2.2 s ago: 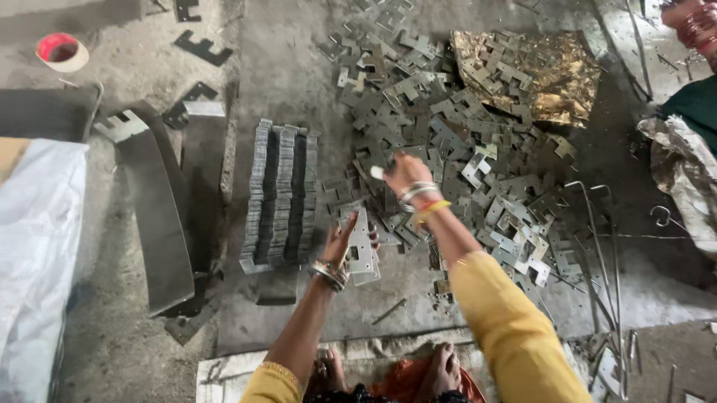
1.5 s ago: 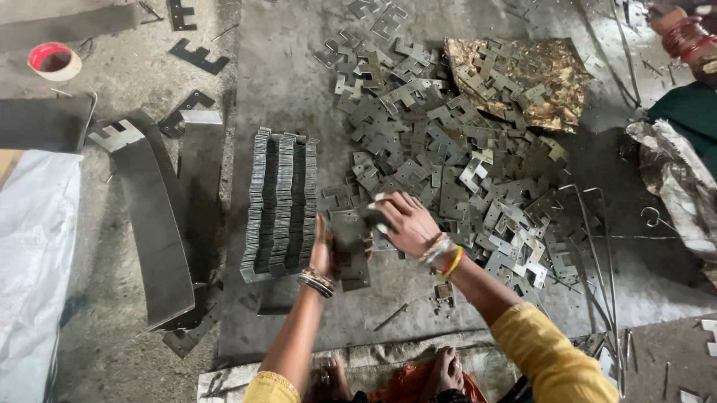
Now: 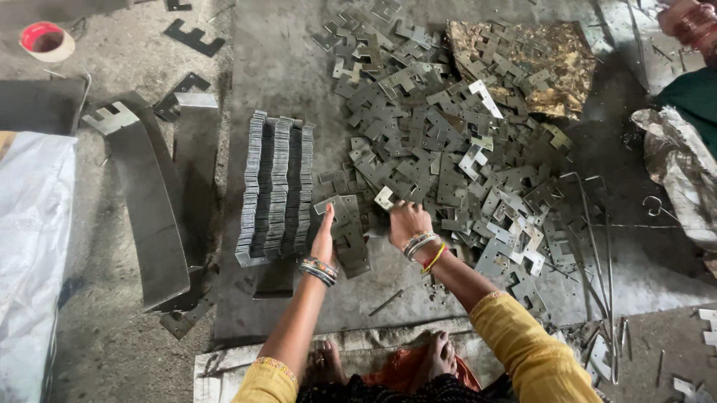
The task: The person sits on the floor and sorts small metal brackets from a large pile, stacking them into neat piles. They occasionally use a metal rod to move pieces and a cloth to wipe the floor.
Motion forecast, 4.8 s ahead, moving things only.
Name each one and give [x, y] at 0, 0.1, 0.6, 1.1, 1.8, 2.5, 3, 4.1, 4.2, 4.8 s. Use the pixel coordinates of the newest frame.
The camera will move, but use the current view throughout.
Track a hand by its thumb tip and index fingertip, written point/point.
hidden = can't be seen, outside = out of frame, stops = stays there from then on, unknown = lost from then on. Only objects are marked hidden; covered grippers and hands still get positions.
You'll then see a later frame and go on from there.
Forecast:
bunch of E-shaped metal brackets: [348, 235] [347, 238] [353, 242] [353, 248] [354, 246] [346, 249] [344, 250] [377, 234] [390, 262] [366, 273]
left hand: [327, 211]/[334, 207] [325, 210]/[342, 209] [330, 208]/[360, 219] [346, 214]/[363, 225] [340, 220]/[347, 219] [333, 219]/[346, 219] [335, 217]/[349, 224] [376, 257]/[370, 242] [370, 276]/[369, 268] [347, 240]/[346, 222]
right hand: [399, 223]/[402, 210] [402, 224]/[404, 213] [412, 187]/[390, 169] [408, 195]/[380, 180] [373, 199]/[385, 170] [367, 196]/[375, 169] [360, 194]/[369, 170] [405, 248]/[417, 201] [396, 282]/[402, 228] [380, 282]/[382, 244]

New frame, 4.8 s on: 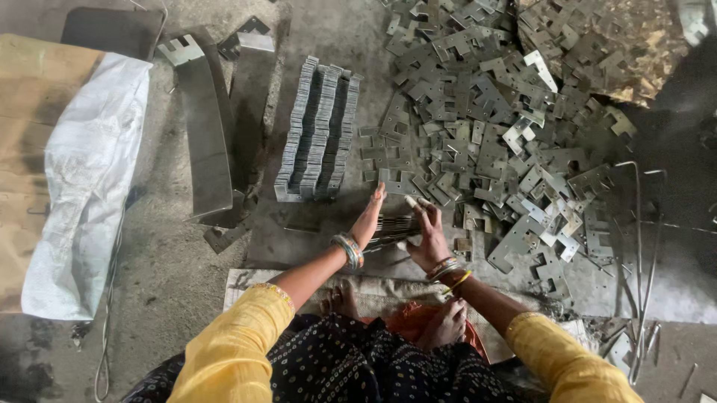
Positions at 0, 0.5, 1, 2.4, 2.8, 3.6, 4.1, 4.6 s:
bunch of E-shaped metal brackets: [393, 228] [389, 214] [304, 222] [312, 222] [311, 216] stops
bunch of E-shaped metal brackets: hidden hidden hidden hidden hidden [404, 216] [406, 211] [393, 189]
left hand: [381, 195]/[383, 179] [291, 166]/[286, 155] [269, 197]/[261, 187] [272, 170]/[261, 158] [354, 186]/[340, 156] [408, 236]/[404, 220] [407, 231]/[395, 208] [381, 171]/[383, 172]
right hand: [406, 240]/[414, 204] [409, 232]/[411, 214] [326, 231]/[313, 198] [330, 227]/[356, 199] [417, 205]/[422, 187] [479, 218]/[477, 207] [486, 196]/[471, 171] [441, 174]/[448, 152]

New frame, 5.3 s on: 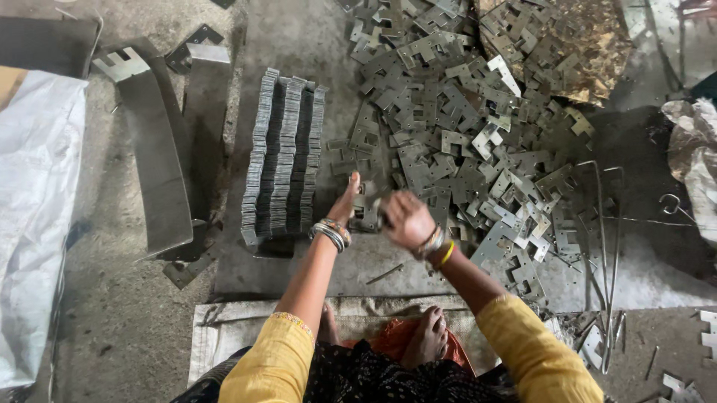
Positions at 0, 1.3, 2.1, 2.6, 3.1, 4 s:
bunch of E-shaped metal brackets: [365, 206] [361, 204] [372, 210] [383, 203] [384, 208] [384, 214]
left hand: [355, 177]/[362, 181] [366, 181]/[357, 179] [350, 176]/[380, 185] [368, 183]/[378, 182] [366, 182]/[388, 191] [364, 181]/[373, 183]
right hand: [381, 219]/[381, 201] [415, 197]/[417, 184] [435, 181]/[431, 164] [483, 196]/[463, 183] [442, 226]/[459, 206] [469, 189]/[476, 184]

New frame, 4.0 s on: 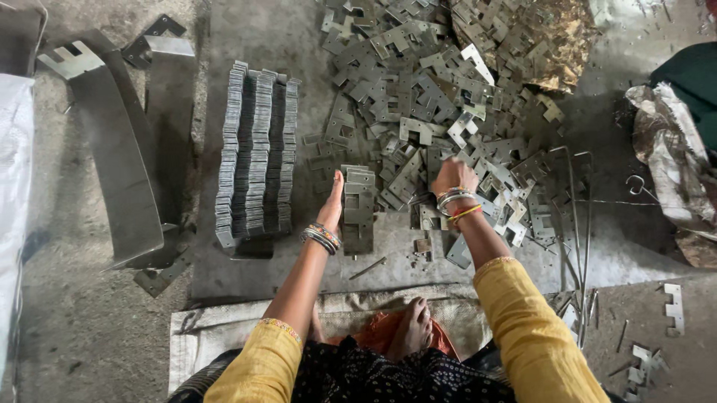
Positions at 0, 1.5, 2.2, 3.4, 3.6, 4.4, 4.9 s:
bunch of E-shaped metal brackets: [357, 209] [345, 213] [356, 205] [332, 201] [329, 200] [332, 202] [338, 211]
left hand: [334, 177]/[344, 177] [318, 169]/[356, 183] [338, 174]/[350, 170] [302, 169]/[306, 163] [299, 169]/[318, 168] [305, 173]/[313, 172] [309, 174]/[319, 169]
right hand: [441, 180]/[447, 174] [390, 162]/[383, 142] [412, 202]/[411, 186] [389, 201]/[382, 175] [383, 166]/[378, 144] [393, 200]/[378, 180] [387, 197]/[373, 165]

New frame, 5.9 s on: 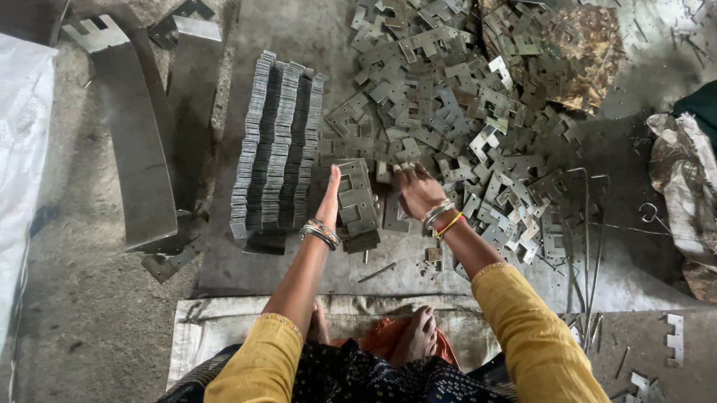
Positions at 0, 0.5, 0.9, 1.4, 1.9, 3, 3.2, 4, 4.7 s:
bunch of E-shaped metal brackets: [356, 204] [354, 199] [354, 195] [347, 190] [323, 177] [330, 184] [324, 180] [335, 188] [380, 197]
left hand: [332, 171]/[340, 172] [333, 170]/[359, 178] [339, 167]/[356, 175] [323, 164]/[325, 158] [282, 146]/[284, 142] [310, 157]/[336, 161] [310, 150]/[324, 152] [306, 157]/[333, 160] [369, 215]/[369, 204]
right hand: [411, 182]/[401, 166] [395, 204]/[410, 190] [408, 190]/[420, 179] [394, 244]/[390, 238] [363, 189]/[355, 164] [369, 175]/[363, 159] [347, 205]/[349, 197] [395, 247]/[398, 219] [389, 220]/[421, 174]

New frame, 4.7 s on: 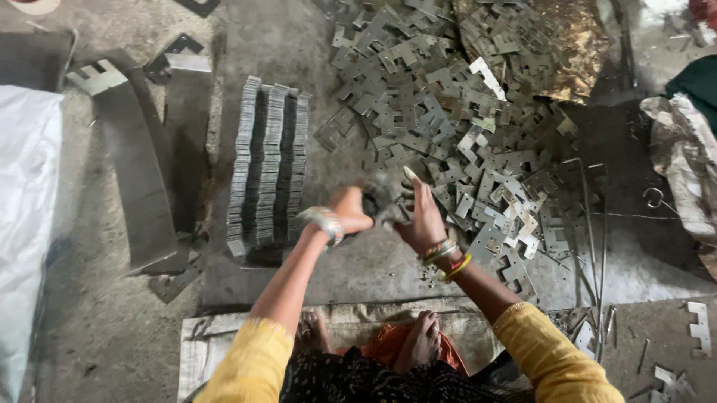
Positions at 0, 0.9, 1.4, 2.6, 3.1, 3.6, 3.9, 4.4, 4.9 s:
bunch of E-shaped metal brackets: [375, 201] [357, 214] [352, 213] [356, 221] [265, 248] [266, 245] [267, 245] [271, 245] [278, 237]
single E-shaped metal bracket: hidden hidden hidden hidden hidden hidden hidden [258, 214] [289, 212]
left hand: [366, 220]/[366, 209] [343, 171]/[341, 186] [315, 173]/[340, 174] [231, 240]/[240, 186] [215, 238]/[222, 183] [249, 233]/[226, 220] [241, 236]/[224, 219] [251, 229]/[233, 219] [245, 225]/[234, 215]
right hand: [384, 222]/[410, 175] [369, 228]/[378, 194] [359, 232]/[379, 194] [348, 231]/[363, 214] [272, 265]/[276, 230] [264, 269]/[262, 223] [288, 239]/[279, 230] [286, 233]/[285, 204] [310, 210]/[309, 198]

